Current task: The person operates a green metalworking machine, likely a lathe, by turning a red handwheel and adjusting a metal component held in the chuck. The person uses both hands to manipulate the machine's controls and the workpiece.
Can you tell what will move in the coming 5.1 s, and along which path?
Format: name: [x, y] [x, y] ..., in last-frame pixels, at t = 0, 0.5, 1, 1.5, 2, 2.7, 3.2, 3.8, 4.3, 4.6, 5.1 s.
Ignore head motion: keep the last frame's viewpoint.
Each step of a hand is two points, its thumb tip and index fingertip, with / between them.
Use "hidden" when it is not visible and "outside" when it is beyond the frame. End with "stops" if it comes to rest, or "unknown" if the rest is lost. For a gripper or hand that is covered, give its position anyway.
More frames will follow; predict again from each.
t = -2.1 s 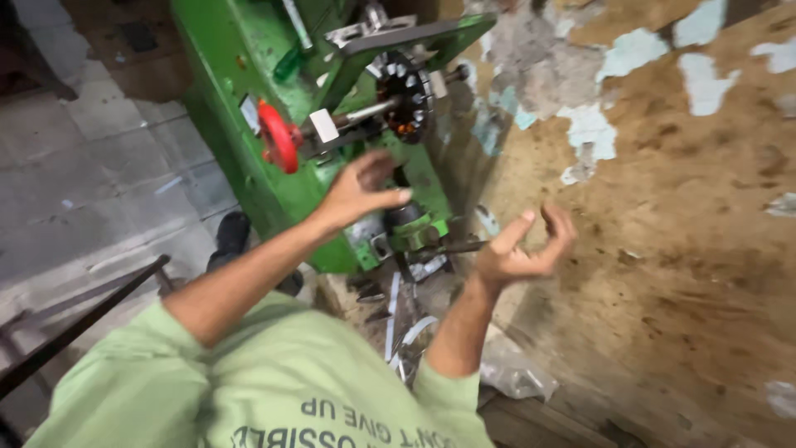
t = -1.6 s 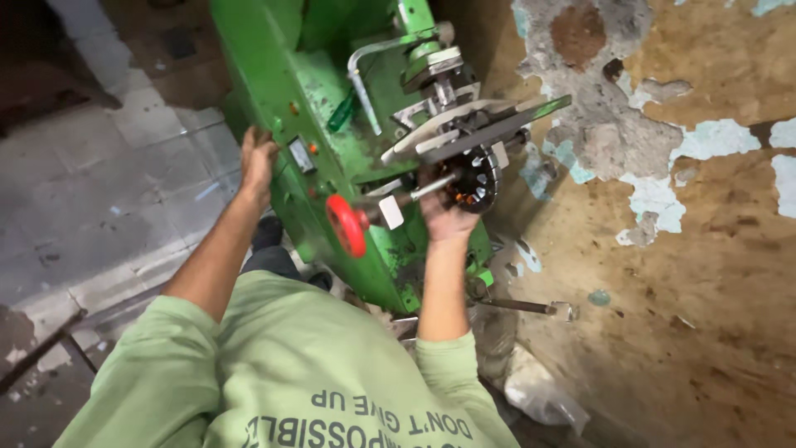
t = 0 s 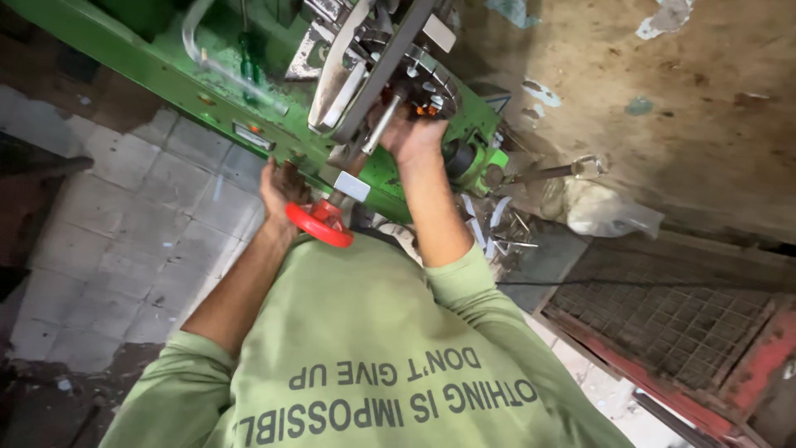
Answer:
red handwheel: [320, 224] [320, 224] [320, 224] [324, 208] [329, 215] [339, 218] [338, 222] [341, 208] stops
round motor stator with copper coils: [413, 82] [420, 82] [427, 72] stops
metal lever with ring end: [556, 172] [556, 172] [556, 172] [546, 164] [553, 175] [558, 166] [556, 172] [556, 161] [550, 155] stops
left hand: [270, 157]/[299, 149] [278, 185]/[290, 170] [401, 230]/[371, 200] [403, 191]/[411, 182] [404, 180]/[407, 169] [410, 178]/[407, 171] [409, 181]/[408, 174] [414, 184]/[411, 178] [380, 212]/[346, 195] [375, 209]/[345, 199] [373, 205]/[340, 192]
right hand: [433, 74]/[399, 70] [449, 73]/[400, 62] [552, 198]/[548, 170] [613, 102]/[609, 103] [614, 113]/[605, 126] [623, 102]/[614, 118] [623, 107]/[611, 123] [620, 111]/[613, 115] [616, 100]/[607, 105] [619, 98]/[610, 103] [614, 103]/[606, 109]

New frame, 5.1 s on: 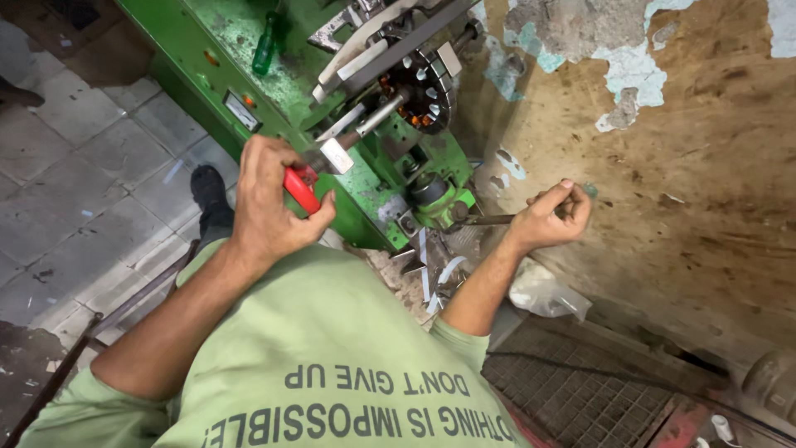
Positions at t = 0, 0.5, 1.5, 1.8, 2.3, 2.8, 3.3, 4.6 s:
left hand: [326, 193]/[295, 164] [331, 191]/[297, 161] [331, 196]/[294, 164] [336, 204]/[293, 170] [335, 213]/[294, 175] [337, 201]/[300, 167] [337, 192]/[304, 156] [337, 213]/[300, 175]

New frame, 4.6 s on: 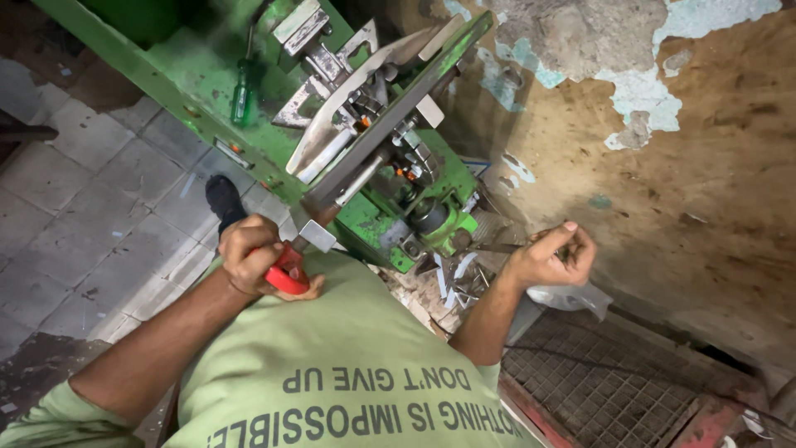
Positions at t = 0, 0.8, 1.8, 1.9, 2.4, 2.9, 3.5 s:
red handwheel: [282, 268] [288, 252] [286, 248] [286, 248] [282, 243] [280, 254] [280, 254]
left hand: [323, 272]/[279, 246] [326, 251]/[285, 232] [323, 246]/[284, 226] [322, 244]/[282, 225] [315, 237]/[273, 222] [279, 249]/[250, 197] [264, 140]/[255, 73]
right hand: [573, 224]/[564, 227] [567, 211]/[559, 214] [564, 212]/[555, 215] [564, 212]/[554, 216] [559, 212]/[553, 215] [540, 229]/[567, 231] [386, 221]/[403, 210]

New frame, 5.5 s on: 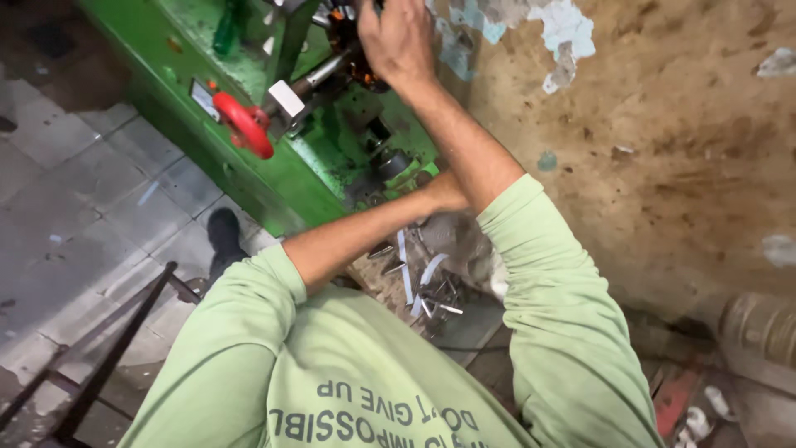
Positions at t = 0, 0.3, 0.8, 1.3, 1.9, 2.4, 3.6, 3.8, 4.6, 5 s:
round motor stator with copper coils: hidden [364, 53] [359, 56] [347, 48] [347, 44] [346, 38] [344, 53] [339, 50] [339, 46] [329, 50]
metal lever with ring end: hidden [403, 250] [390, 238] [396, 223] [361, 247] [361, 247] [361, 247] [385, 234] [438, 199] [463, 177]
left hand: [475, 228]/[478, 187] [399, 284]/[415, 244] [395, 94]/[308, 38] [385, 58]/[318, 35] [386, 58]/[313, 32] [384, 65]/[317, 34] [388, 72]/[302, 40] [382, 64]/[314, 42] [380, 62]/[308, 34] [373, 79]/[317, 57]

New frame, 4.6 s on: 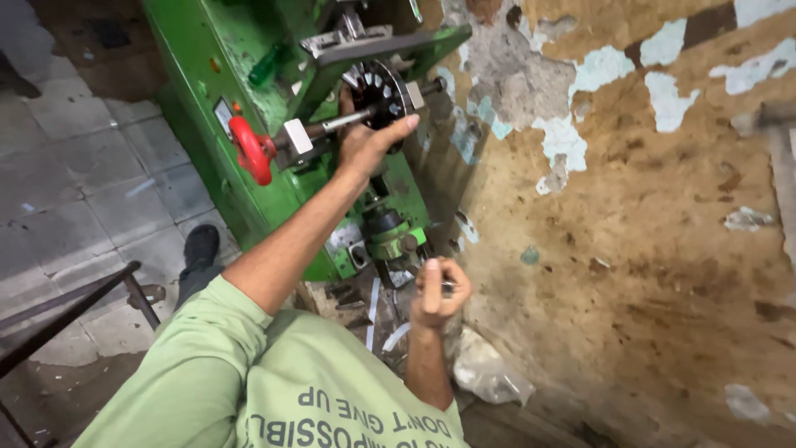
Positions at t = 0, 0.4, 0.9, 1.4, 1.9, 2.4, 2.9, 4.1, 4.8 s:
red handwheel: [250, 149] [250, 149] [250, 149] [250, 149] [250, 149] [251, 132] [287, 151] [280, 147] [282, 147]
round motor stator with copper coils: [379, 100] [369, 99] [402, 126] [394, 135] [384, 121] [388, 91] stops
metal lever with ring end: [432, 264] [460, 248] [468, 251] [468, 251] [468, 251] [460, 239] [451, 259] [460, 259] [457, 255]
left hand: [412, 124]/[353, 79] [401, 136]/[355, 98] [252, 193]/[259, 161] [174, 88]/[163, 65] [171, 75]/[179, 68] [274, 142]/[261, 118] [316, 146]/[313, 141] [323, 162]/[310, 169] [324, 162]/[313, 169]
right hand: [447, 255]/[443, 273] [505, 216]/[504, 221] [419, 144]/[400, 127] [411, 144]/[393, 120] [406, 139]/[384, 119] [495, 252]/[506, 240] [508, 215]/[508, 215] [518, 222]/[516, 222] [517, 218]/[513, 218]

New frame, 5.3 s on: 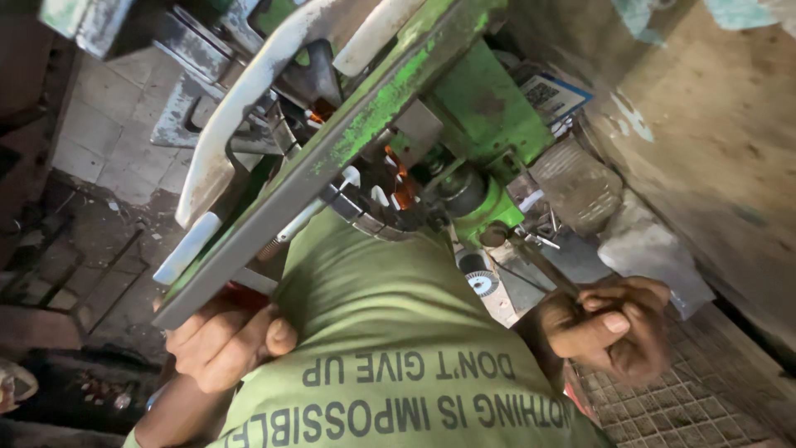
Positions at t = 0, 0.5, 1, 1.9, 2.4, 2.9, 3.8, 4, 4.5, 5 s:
red handwheel: [234, 305] [243, 313] hidden hidden [204, 291] [217, 281] [211, 286] [195, 289] hidden hidden
metal lever with ring end: [550, 271] [546, 259] [545, 253] [546, 261] [552, 280] [556, 282] [556, 270] [550, 261] [546, 237] [543, 238]
left hand: [273, 307]/[273, 306] [273, 306]/[270, 301] [268, 313]/[268, 299] [266, 301]/[263, 297] [264, 304]/[264, 304] [274, 301]/[271, 305] [272, 313]/[262, 315] [257, 311]/[242, 318] [250, 296]/[226, 314] [250, 295]/[225, 314]
right hand: [625, 309]/[629, 301] [623, 299]/[628, 295] [622, 290]/[626, 286] [622, 308]/[630, 305] [631, 331]/[644, 333] [619, 327]/[634, 320] [620, 310]/[631, 302] [611, 303]/[619, 294] [613, 275]/[614, 269] [610, 276]/[610, 270]

